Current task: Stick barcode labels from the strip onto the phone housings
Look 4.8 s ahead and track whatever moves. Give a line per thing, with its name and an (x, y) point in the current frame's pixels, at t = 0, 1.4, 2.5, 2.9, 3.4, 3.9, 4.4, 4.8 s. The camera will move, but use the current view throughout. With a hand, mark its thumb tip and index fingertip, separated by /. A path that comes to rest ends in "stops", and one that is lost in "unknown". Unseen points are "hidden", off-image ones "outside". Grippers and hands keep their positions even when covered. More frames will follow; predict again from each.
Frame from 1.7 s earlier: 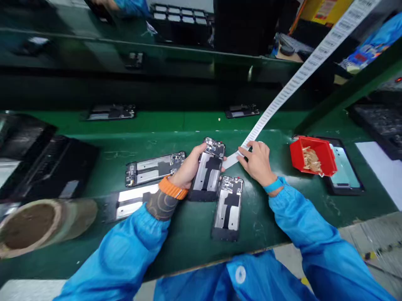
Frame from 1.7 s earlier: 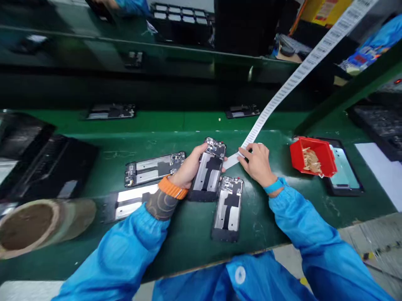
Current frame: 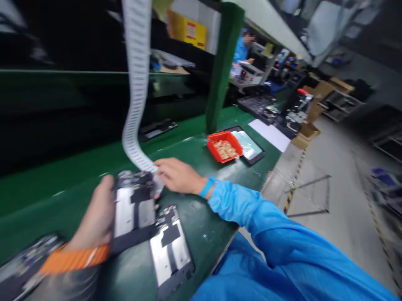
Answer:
black phone housing: (134, 211) (141, 201) (150, 207) (149, 206) (137, 204) (125, 208) (139, 206) (137, 208)
white barcode label strip: (137, 96) (172, 103) (174, 100) (174, 100) (172, 115) (172, 91) (172, 105) (170, 105)
small barcode label: hidden (152, 203) (158, 190) (156, 192) (151, 224) (156, 193) (156, 183) (155, 192)
left hand: (125, 181)/(154, 179) (100, 182)/(151, 172) (120, 185)/(168, 180) (119, 186)/(163, 176) (86, 190)/(139, 175) (66, 197)/(134, 176) (96, 192)/(142, 175) (95, 192)/(137, 177)
right hand: (162, 173)/(161, 177) (153, 199)/(161, 196) (158, 186)/(165, 184) (156, 188)/(164, 184) (152, 216)/(153, 215) (157, 197)/(156, 178) (160, 190)/(165, 180) (158, 189)/(164, 183)

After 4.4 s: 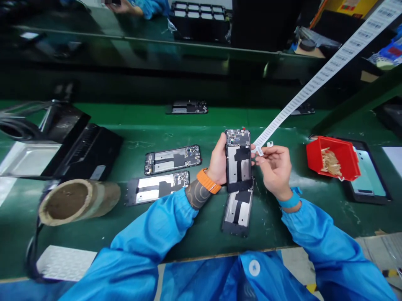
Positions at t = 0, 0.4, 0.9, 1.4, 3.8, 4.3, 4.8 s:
black phone housing: (239, 160) (238, 160) (239, 164) (239, 164) (286, 169) (278, 177) (272, 172)
black phone housing: (301, 109) (301, 109) (301, 109) (301, 109) hidden (196, 127) (168, 137)
white barcode label strip: (311, 87) (310, 87) (312, 86) (316, 82) (371, 75) stops
small barcode label: (259, 151) (257, 157) (259, 161) (265, 152) (286, 154) hidden hidden
right hand: (260, 158)/(267, 153) (260, 157)/(265, 155) (262, 158)/(265, 155) (266, 156)/(272, 151) (288, 171)/(296, 175) (284, 176)/(282, 181) (279, 174)/(278, 177)

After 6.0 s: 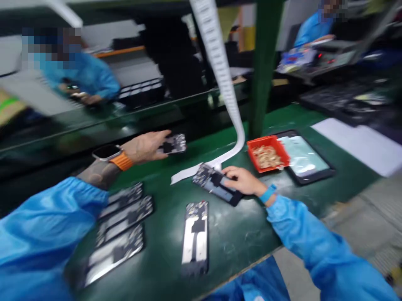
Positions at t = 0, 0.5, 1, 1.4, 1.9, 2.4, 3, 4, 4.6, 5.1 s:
black phone housing: (218, 184) (225, 183) (206, 187) (169, 208) (152, 221) (153, 221) (161, 221) (169, 216) stops
black phone housing: (170, 145) outside (96, 300) outside stops
small barcode label: hidden hidden hidden hidden (164, 200) (187, 199) hidden hidden (177, 193) (193, 183)
left hand: (171, 150)/(170, 134) outside outside/(98, 278) (141, 197)/(164, 184) (128, 217)/(151, 195) (129, 208)/(157, 194) (140, 207)/(156, 203) (147, 209)/(164, 198) (149, 209)/(159, 196) (146, 208)/(162, 191)
right hand: (223, 185)/(232, 188) (229, 185)/(232, 182) (207, 187)/(216, 191) (175, 208)/(185, 213) (160, 236)/(158, 221) (186, 202)/(192, 197) (174, 223)/(177, 218) (176, 210)/(179, 209) (175, 208)/(176, 204) (192, 190)/(196, 184)

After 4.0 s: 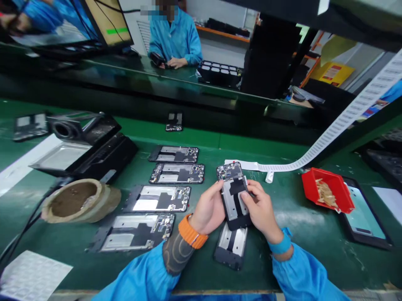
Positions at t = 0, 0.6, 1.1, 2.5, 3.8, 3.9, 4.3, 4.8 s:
black phone housing: (235, 195) (232, 197) (231, 195) (227, 188) (230, 190) (229, 189) (197, 196) (212, 194)
small barcode label: hidden (246, 178) (256, 176) (260, 184) (255, 183) (254, 184) (254, 186) (208, 235)
left hand: (227, 178)/(238, 176) (224, 179)/(234, 173) (220, 176)/(232, 168) (217, 174)/(230, 168) (210, 169)/(235, 170) (209, 170)/(233, 172) (212, 178)/(214, 179) (222, 183)/(221, 187)
right hand: (241, 192)/(238, 192) (242, 191)/(238, 187) (256, 182)/(254, 178) (260, 185)/(261, 184) (256, 186)/(256, 183) (256, 186)/(256, 183) (255, 188)/(256, 185) (211, 232)/(213, 233)

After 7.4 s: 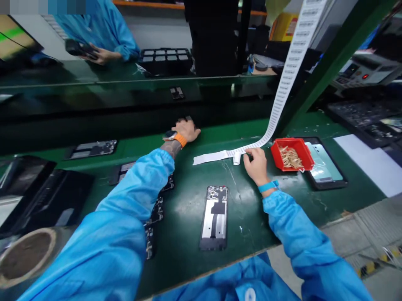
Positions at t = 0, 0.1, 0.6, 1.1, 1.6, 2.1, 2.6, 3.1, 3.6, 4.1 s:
black phone housing: (183, 120) (183, 120) (183, 120) (183, 120) (183, 120) (183, 120) (204, 121) (190, 170) (202, 162) (206, 165)
white barcode label strip: (286, 84) (286, 84) (263, 77) (260, 85) (253, 80) (278, 60) stops
small barcode label: hidden hidden hidden hidden hidden (242, 150) (240, 149) (209, 195) (202, 194) (209, 192)
right hand: (246, 154)/(243, 152) (241, 153)/(239, 150) (234, 153)/(232, 151) (235, 154)/(233, 153) (236, 155)/(233, 155) (245, 151)/(242, 153) (245, 150)/(241, 150) (209, 190)/(214, 187) (203, 192)/(207, 192) (212, 183)/(218, 179)

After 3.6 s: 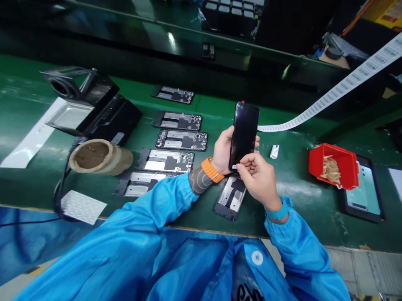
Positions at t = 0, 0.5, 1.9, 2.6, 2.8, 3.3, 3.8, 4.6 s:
black phone housing: (244, 136) (253, 135) (236, 48) stops
black phone housing: (173, 94) (173, 94) (173, 94) (173, 94) (173, 94) (173, 94) (207, 101) (272, 141)
white barcode label strip: (333, 94) (333, 94) (333, 94) (378, 50) (371, 55) (355, 76) (364, 71) (364, 71)
small barcode label: hidden hidden hidden hidden hidden (265, 146) (282, 144) (246, 167)
left hand: (234, 123)/(256, 132) (232, 119)/(253, 133) (248, 79)/(245, 78) (266, 141)/(272, 145) (269, 139)/(277, 145) (270, 140)/(274, 147) (207, 110)/(210, 95) (245, 126)/(271, 140)
right hand: (238, 164)/(241, 166) (246, 160)/(250, 159) (274, 153)/(274, 150) (266, 146)/(267, 139) (269, 148)/(272, 137) (269, 151)/(264, 150) (288, 149)/(283, 145) (254, 164)/(258, 164)

